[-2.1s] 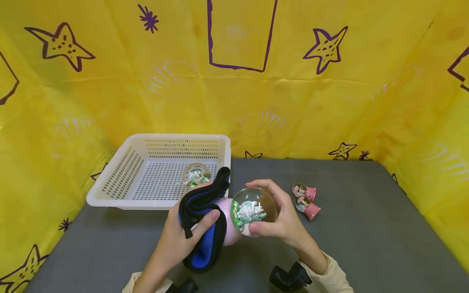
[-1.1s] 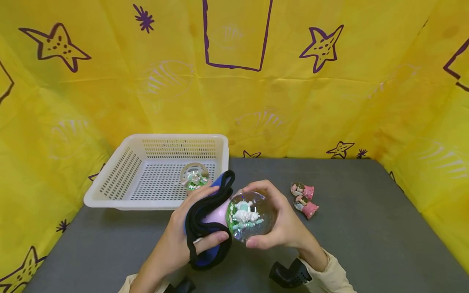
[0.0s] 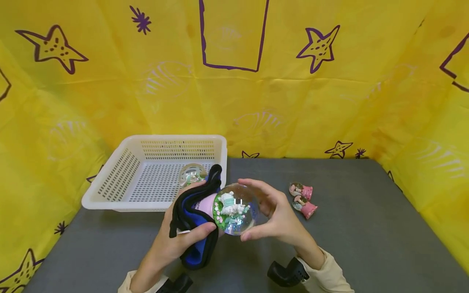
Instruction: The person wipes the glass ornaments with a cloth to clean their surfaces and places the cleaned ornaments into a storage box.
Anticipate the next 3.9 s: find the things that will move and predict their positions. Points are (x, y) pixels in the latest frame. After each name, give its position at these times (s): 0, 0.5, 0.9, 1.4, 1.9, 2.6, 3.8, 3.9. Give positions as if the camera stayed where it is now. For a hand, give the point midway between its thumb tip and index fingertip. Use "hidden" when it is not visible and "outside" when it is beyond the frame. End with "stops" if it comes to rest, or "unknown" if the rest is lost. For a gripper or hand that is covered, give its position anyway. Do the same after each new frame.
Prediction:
blue cloth with black trim: (195, 221) (194, 215) (199, 205) (208, 206) (199, 219) (195, 233) (189, 241) (189, 241)
large snow globe with pale pink base: (229, 209) (226, 205) (232, 203) (241, 207) (235, 218) (241, 226) (238, 237) (238, 232)
left hand: (206, 206) (205, 204) (211, 206) (219, 212) (212, 211) (212, 218) unknown
right hand: (237, 208) (237, 205) (235, 200) (234, 207) (232, 225) (241, 225) (236, 234) (239, 227)

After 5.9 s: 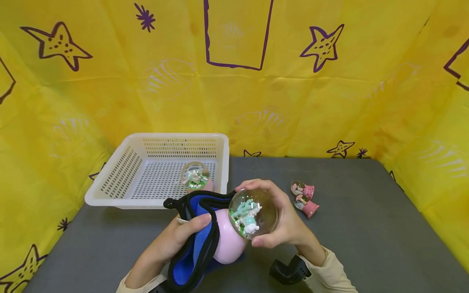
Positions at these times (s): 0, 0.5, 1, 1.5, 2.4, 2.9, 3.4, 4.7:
blue cloth with black trim: (195, 238) (207, 229) (200, 235) (203, 220) (216, 210) (215, 212) (206, 219) (207, 228)
large snow globe with pale pink base: (244, 221) (249, 208) (250, 210) (239, 200) (247, 202) (249, 200) (242, 204) (239, 220)
left hand: (209, 202) (218, 217) (210, 207) (215, 210) (226, 222) (228, 219) (215, 209) (218, 210)
right hand: (244, 215) (249, 196) (254, 200) (246, 193) (245, 195) (246, 190) (242, 201) (236, 228)

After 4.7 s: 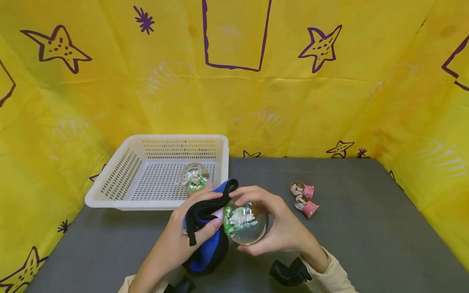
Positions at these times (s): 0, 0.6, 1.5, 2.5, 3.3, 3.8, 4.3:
blue cloth with black trim: (207, 229) (195, 236) (192, 213) (205, 219) (216, 221) (222, 220) (169, 209)
large snow globe with pale pink base: (239, 221) (248, 212) (260, 193) (255, 187) (254, 187) (261, 181) (257, 182)
left hand: (218, 211) (206, 206) (194, 198) (207, 207) (233, 225) (226, 219) (166, 190)
right hand: (236, 228) (258, 199) (268, 184) (260, 182) (256, 184) (268, 174) (261, 176)

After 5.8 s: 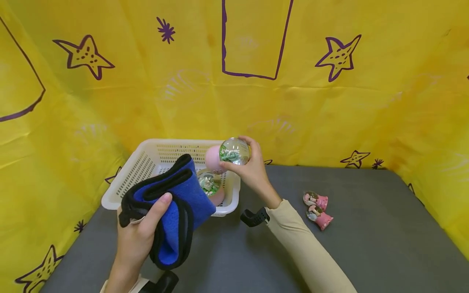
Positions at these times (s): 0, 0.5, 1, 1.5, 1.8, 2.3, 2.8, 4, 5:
blue cloth with black trim: (171, 209) (173, 208) (176, 208) (176, 208) (176, 208) (181, 210) (185, 214) (205, 222) (209, 223)
large snow globe with pale pink base: (228, 155) (220, 150) (218, 156) (215, 161) (216, 164) (212, 163) (217, 163) stops
left hand: (165, 190) (168, 188) (172, 187) (172, 189) (171, 187) (177, 189) (182, 193) (205, 201) (209, 205)
right hand: (228, 149) (215, 146) (212, 154) (210, 159) (211, 160) (209, 156) (221, 157) (288, 205) (310, 215)

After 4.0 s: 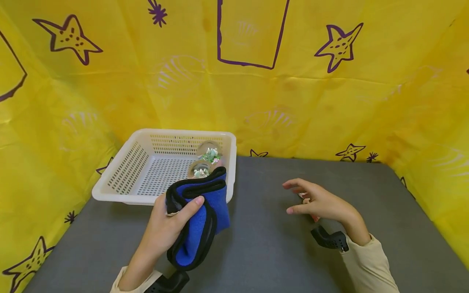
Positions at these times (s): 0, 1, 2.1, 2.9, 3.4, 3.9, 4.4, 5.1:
blue cloth with black trim: (199, 216) (202, 217) (206, 219) (207, 221) (207, 221) (212, 228) (231, 233) (238, 233)
small snow globe with bright pink base: (314, 216) (314, 207) (286, 207) (276, 210) (266, 214) (255, 226) (256, 220) (256, 225)
left hand: (199, 196) (203, 199) (208, 201) (209, 201) (209, 202) (215, 206) (235, 219) (245, 223)
right hand: (282, 199) (304, 208) (282, 207) (269, 209) (262, 213) (252, 228) (253, 222) (251, 228)

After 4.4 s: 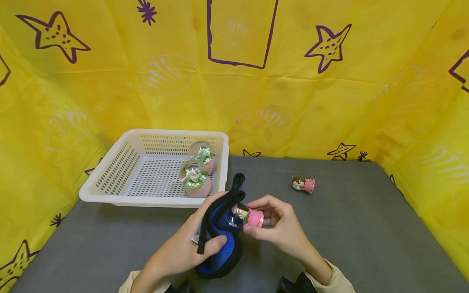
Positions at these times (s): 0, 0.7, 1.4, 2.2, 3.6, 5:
left hand: (225, 217) (236, 221) (231, 217) (234, 221) (233, 222) (236, 229)

